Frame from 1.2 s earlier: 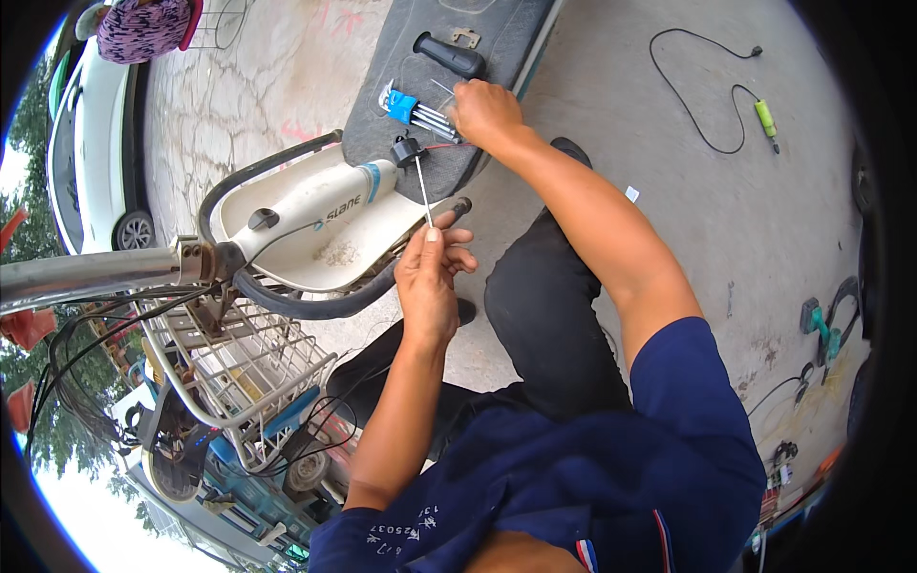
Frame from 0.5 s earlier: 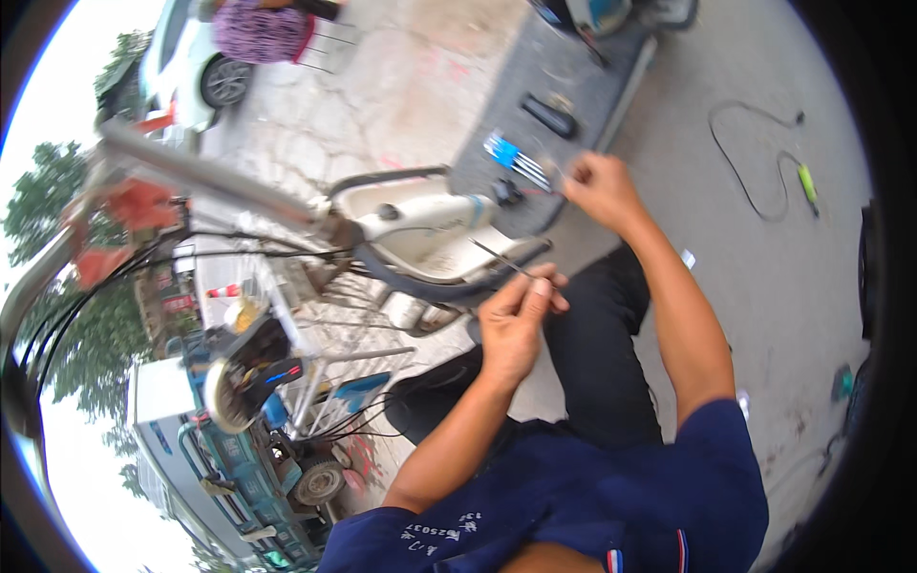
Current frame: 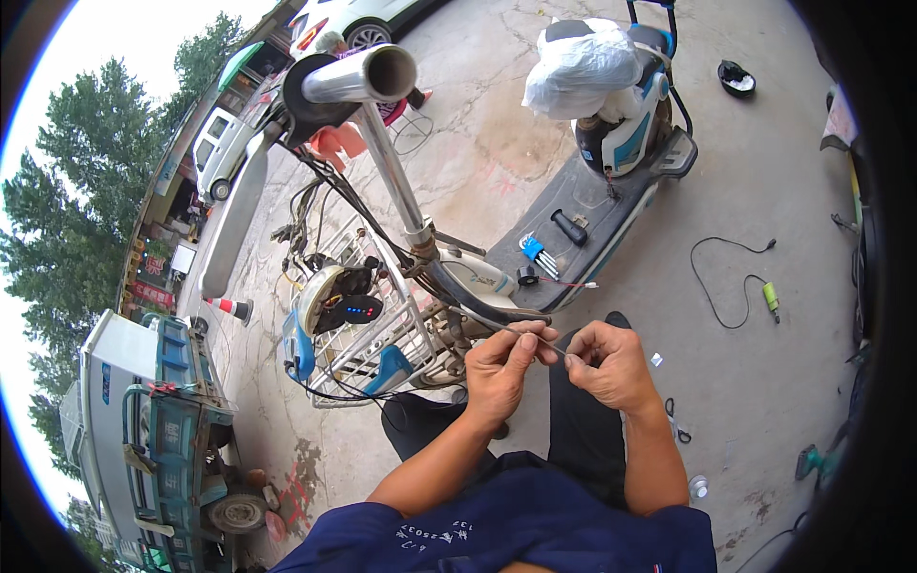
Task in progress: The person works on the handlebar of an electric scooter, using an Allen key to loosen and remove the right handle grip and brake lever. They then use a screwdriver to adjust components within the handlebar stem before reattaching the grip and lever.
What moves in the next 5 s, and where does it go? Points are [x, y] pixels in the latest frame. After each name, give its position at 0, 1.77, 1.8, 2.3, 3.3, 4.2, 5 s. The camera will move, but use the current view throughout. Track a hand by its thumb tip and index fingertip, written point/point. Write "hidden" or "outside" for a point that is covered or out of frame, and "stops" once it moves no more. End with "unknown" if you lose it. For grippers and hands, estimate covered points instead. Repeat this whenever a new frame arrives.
silver Allen key: [497, 325] hidden hidden hidden hidden [561, 346] [591, 336]
silver Allen key: [556, 348] [354, 131] [351, 131] [341, 138] [363, 103] [577, 337] [583, 315]
left hand: [528, 339]/[541, 324] [293, 45]/[324, 43] [295, 45]/[326, 42] [298, 43]/[335, 42] [306, 43]/[344, 44] [585, 384]/[592, 393] [583, 357]/[579, 347]
right hand: [567, 358]/[574, 355] [396, 150]/[396, 124] [393, 153]/[391, 129] [390, 183]/[379, 158] [406, 109]/[403, 94] [598, 355]/[594, 348] [596, 321]/[595, 319]

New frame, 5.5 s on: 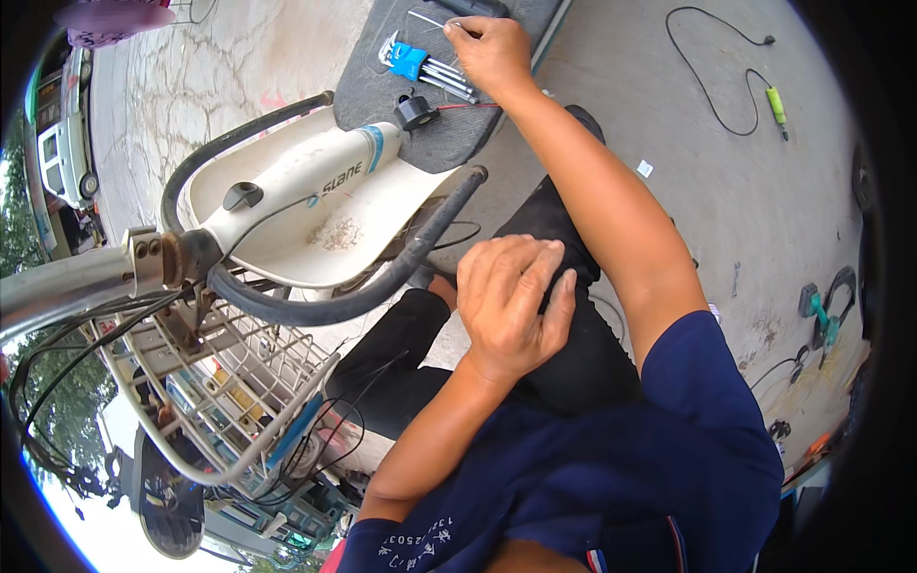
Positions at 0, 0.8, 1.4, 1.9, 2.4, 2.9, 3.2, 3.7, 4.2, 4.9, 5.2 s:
silver Allen key: [529, 149] [447, 40] stops
silver Allen key: [428, 20] [448, 33] stops
Allen key set in blue holder: [411, 63] [411, 62] [409, 59] [512, 260] [598, 430] [596, 516] [579, 527] [549, 546] [496, 527] [496, 463] [507, 435]
small thin Allen key: hidden hidden hidden [502, 222] [606, 396] [615, 477] [607, 485] [578, 508] hidden hidden hidden
left hand: [564, 271]/[559, 247] [551, 276]/[546, 261] [551, 274]/[545, 261] [428, 261]/[501, 185] [548, 386]/[618, 383] [591, 493]/[620, 456] [578, 503]/[610, 464] [565, 512]/[591, 486] [513, 492]/[536, 473] [510, 434]/[525, 425] [519, 411]/[531, 395]
right hand: [449, 29]/[452, 27] [446, 89]/[460, 73] [443, 91]/[451, 70] [548, 318]/[564, 262] [641, 446]/[658, 442] [635, 476]/[639, 488] [630, 480]/[634, 480] [596, 521]/[596, 519] [528, 532]/[523, 540] [531, 472]/[533, 464] [536, 439]/[541, 431]

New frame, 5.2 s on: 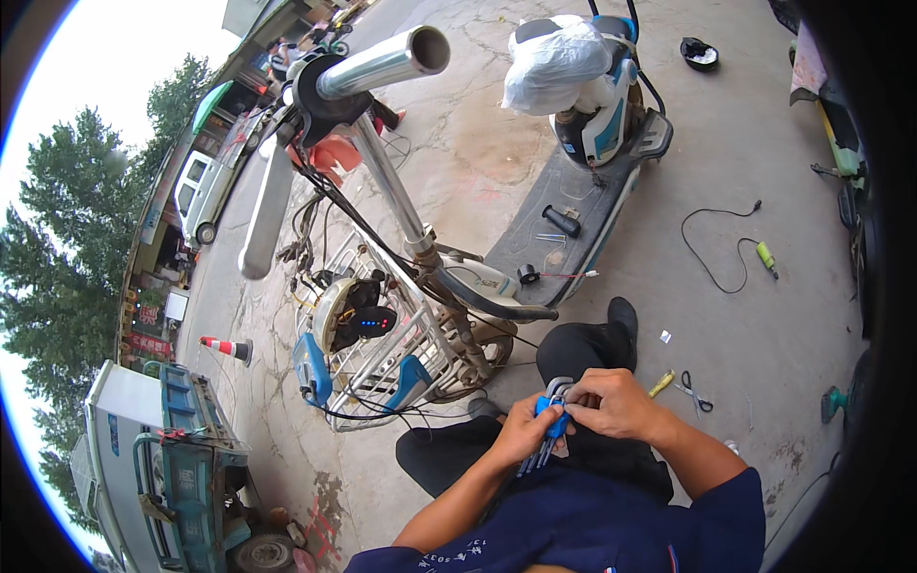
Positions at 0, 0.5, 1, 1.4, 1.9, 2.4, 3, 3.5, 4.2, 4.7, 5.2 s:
Allen key set in blue holder: [550, 418] [545, 368] [550, 350] [538, 358] [532, 368] [536, 380] [539, 388] [539, 403] [518, 395] [514, 430] [509, 423]
small thin Allen key: hidden hidden [562, 342] [559, 355] [553, 371] [553, 373] [558, 386] [562, 375] [540, 354] [424, 93] [381, 91]
left hand: [560, 406]/[568, 407] [557, 374]/[546, 367] [559, 343]/[556, 331] [553, 359]/[544, 337] [549, 367]/[542, 340] [546, 371]/[545, 348] [543, 377]/[547, 355] [549, 386]/[555, 379] [526, 387]/[531, 370] [517, 419]/[526, 408] [513, 410]/[522, 403]
right hand: [571, 407]/[574, 401] [569, 367]/[573, 358] [575, 353]/[580, 331] [575, 361]/[577, 345] [569, 371]/[567, 351] [571, 380]/[569, 364] [573, 383]/[574, 375] [582, 361]/[582, 355] [545, 336]/[547, 341] [447, 107]/[444, 80] [402, 102]/[402, 79]

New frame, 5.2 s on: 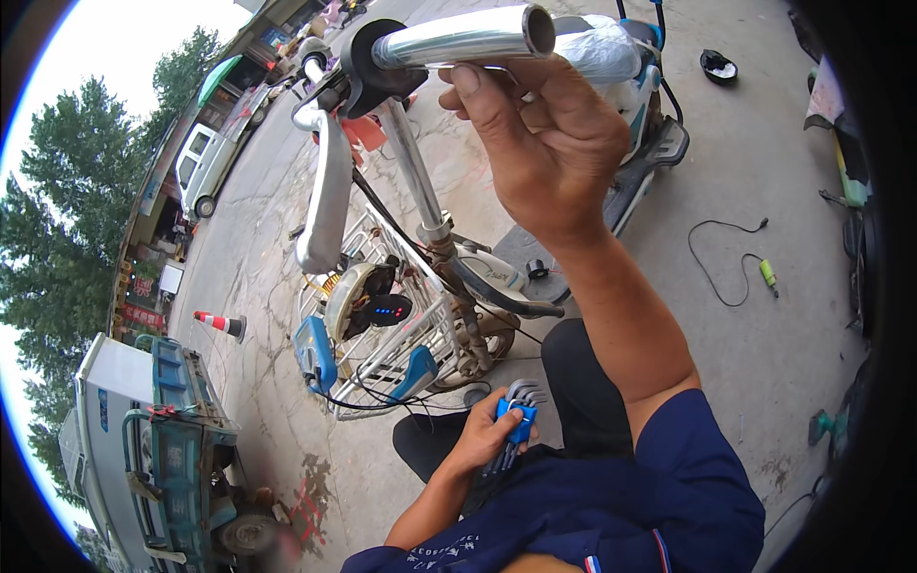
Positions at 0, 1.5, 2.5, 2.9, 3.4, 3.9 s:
small thin Allen key: [441, 66] [438, 68] [412, 94] stops
right hand: [462, 81]/[467, 56] [462, 76]/[459, 71] [430, 125]/[432, 120] [422, 116]/[411, 118] [418, 120]/[408, 118] [410, 114]/[407, 131]

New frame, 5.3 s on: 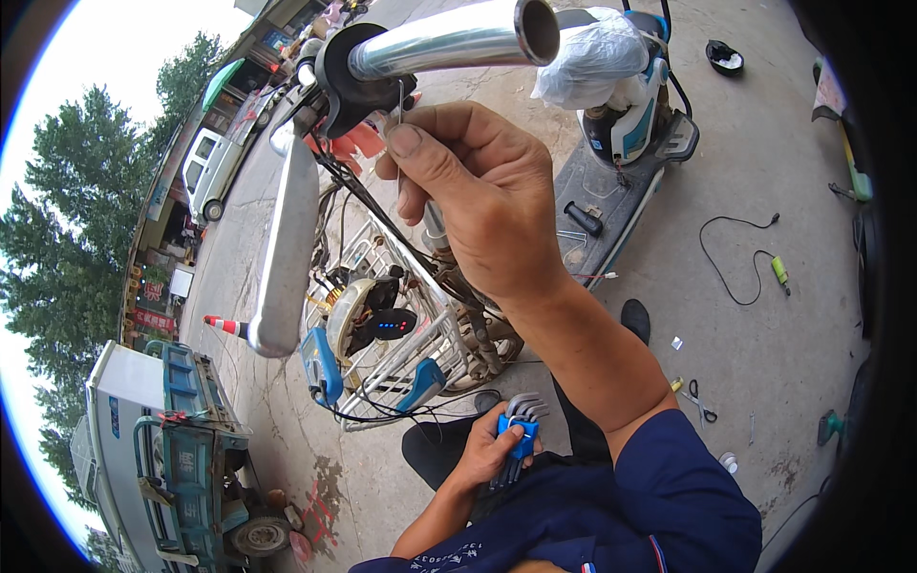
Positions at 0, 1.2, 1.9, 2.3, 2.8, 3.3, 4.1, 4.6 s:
Allen key set in blue holder: [519, 434] [520, 433] [519, 434] [522, 434] [523, 433] [521, 432] [520, 431] [438, 485]
left hand: [521, 424]/[531, 411] [523, 425]/[532, 410] [522, 425]/[530, 413] [525, 422]/[533, 414] [525, 426]/[532, 412] [522, 424]/[531, 412] [522, 423]/[531, 410] [437, 496]/[450, 465]
right hand: [400, 129]/[393, 143] [399, 133]/[405, 97] [406, 96]/[412, 80] [402, 97]/[414, 88] [405, 91]/[424, 95] stops

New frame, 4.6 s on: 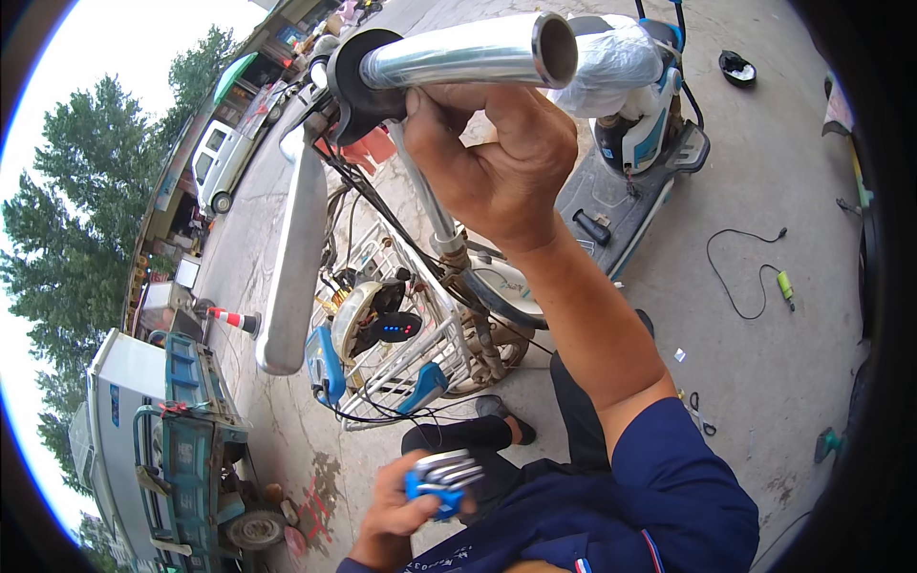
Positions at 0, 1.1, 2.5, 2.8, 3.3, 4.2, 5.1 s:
Allen key set in blue holder: [436, 488] [276, 70] [280, 71] [303, 58] stops
left hand: [434, 499]/[449, 469] outside outside outside outside outside outside

